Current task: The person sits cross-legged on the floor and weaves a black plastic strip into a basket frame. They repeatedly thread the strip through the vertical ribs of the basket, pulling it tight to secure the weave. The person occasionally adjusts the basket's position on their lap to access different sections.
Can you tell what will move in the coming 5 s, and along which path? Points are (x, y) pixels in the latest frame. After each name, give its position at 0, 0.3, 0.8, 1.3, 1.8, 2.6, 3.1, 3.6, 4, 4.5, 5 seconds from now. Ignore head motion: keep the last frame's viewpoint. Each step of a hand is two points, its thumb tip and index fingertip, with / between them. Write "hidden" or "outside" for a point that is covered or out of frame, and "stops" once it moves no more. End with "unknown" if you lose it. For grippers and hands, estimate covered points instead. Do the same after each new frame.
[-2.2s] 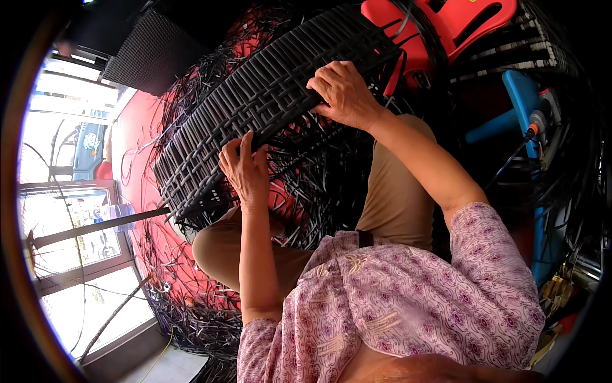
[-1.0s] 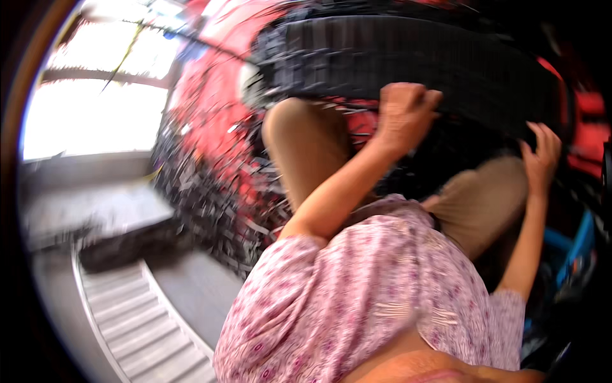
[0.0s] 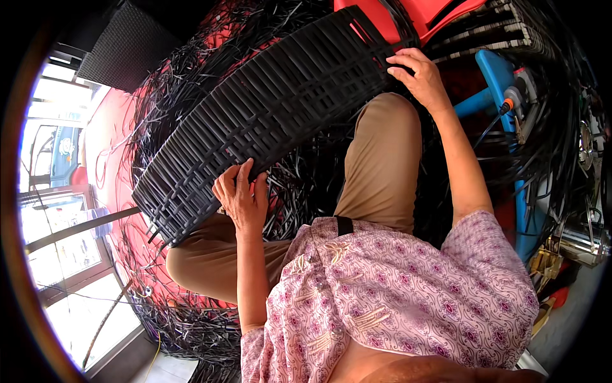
black woven basket frame: (258, 115) (264, 109) (238, 139) (257, 127) (281, 115) (291, 104) (294, 102) (296, 103) (262, 120) (254, 132) (218, 161)
left hand: (262, 175)/(250, 161) (261, 175)/(248, 161) (272, 177)/(260, 162) (292, 142)/(291, 136) (394, 73)/(389, 69) (388, 71)/(377, 73) (388, 71)/(378, 73) (395, 73)/(384, 73) (384, 72)/(377, 72) (175, 198)/(175, 198) (165, 234)/(168, 233)
right hand: (393, 70)/(393, 62) (393, 67)/(395, 64) (408, 53)/(407, 51) (407, 62)/(405, 59) (408, 68)/(404, 69) (398, 76)/(403, 68) (400, 75)/(404, 69) (402, 75)/(403, 68) (397, 69)/(392, 66) (418, 64)/(417, 60) (422, 59)/(417, 55)

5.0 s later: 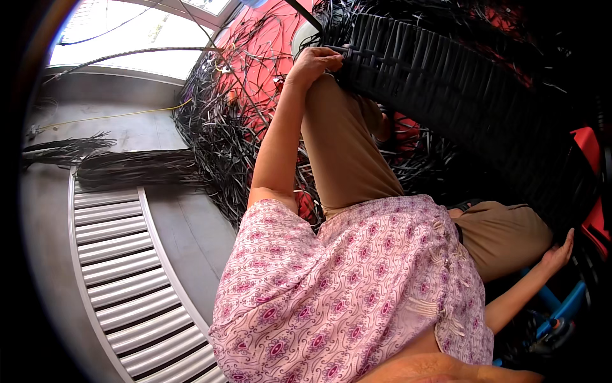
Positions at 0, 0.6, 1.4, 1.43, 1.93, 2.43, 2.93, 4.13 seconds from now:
black woven basket frame: (473, 96) (477, 103) (509, 131) (508, 131) (509, 127) (531, 148) (559, 251) (538, 212)
black plastic strip: hidden hidden hidden hidden hidden (568, 292) outside hidden
left hand: (341, 57)/(341, 59) (341, 61)/(342, 61) (331, 59)/(331, 62) (332, 60)/(332, 62) (326, 51)/(321, 45) (499, 127)/(506, 112) (517, 336)/(572, 313) (544, 195)/(552, 180)

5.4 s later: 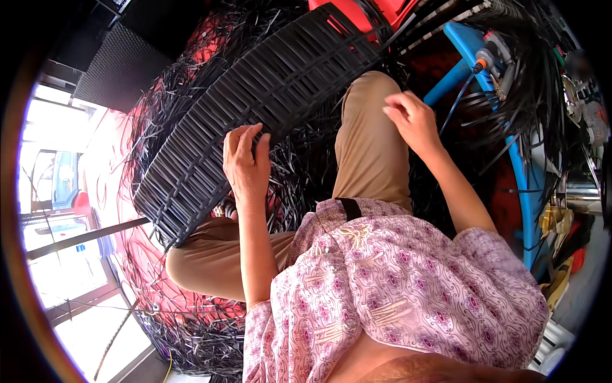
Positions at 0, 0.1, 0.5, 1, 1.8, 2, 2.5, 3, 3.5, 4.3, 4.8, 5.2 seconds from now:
black woven basket frame: (251, 113) (248, 110) (239, 134) (222, 140) (224, 133) (227, 134) (215, 139) (226, 143) (255, 123) (285, 102) (278, 99) (277, 110)
left hand: (263, 136)/(258, 126) (273, 138)/(261, 124) (289, 145)/(281, 131) (249, 170)/(239, 158) (197, 223)/(182, 213) (189, 226)/(176, 216) (163, 227)/(154, 217) (146, 233)/(151, 232) (182, 160)/(177, 150) (339, 118)/(336, 91) (341, 118)/(328, 95) (341, 123)/(329, 99)
right hand: (388, 110)/(391, 102) (374, 97)/(374, 82) (378, 68)/(367, 54) (380, 58)/(374, 43) (370, 29)/(375, 22) (368, 29)/(375, 20) (346, 50)/(359, 37) (352, 73)/(361, 55) (350, 93)/(361, 71) (439, 127)/(441, 126) (435, 132)/(437, 133) (439, 135)/(441, 137)

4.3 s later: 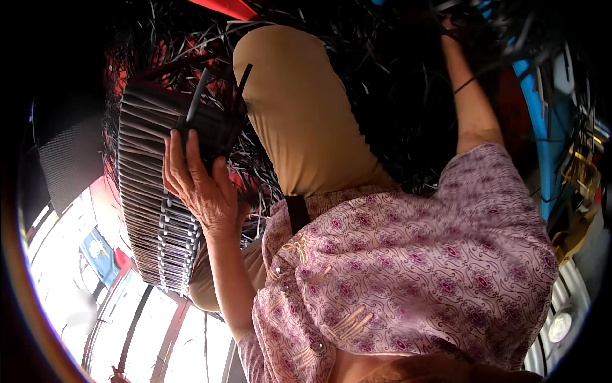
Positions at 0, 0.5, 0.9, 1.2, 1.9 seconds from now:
black woven basket frame: (163, 177) (160, 171) (168, 179) (170, 193) (165, 222)
left hand: (219, 156)/(192, 130) (218, 159)/(192, 135) (224, 159)/(196, 137) (228, 153)/(188, 135) (313, 206)/(302, 190)
right hand: (400, 27)/(402, 24) (398, 32)/(402, 32) (405, 35)/(408, 35) (402, 56)/(395, 53) (376, 187)/(359, 174)

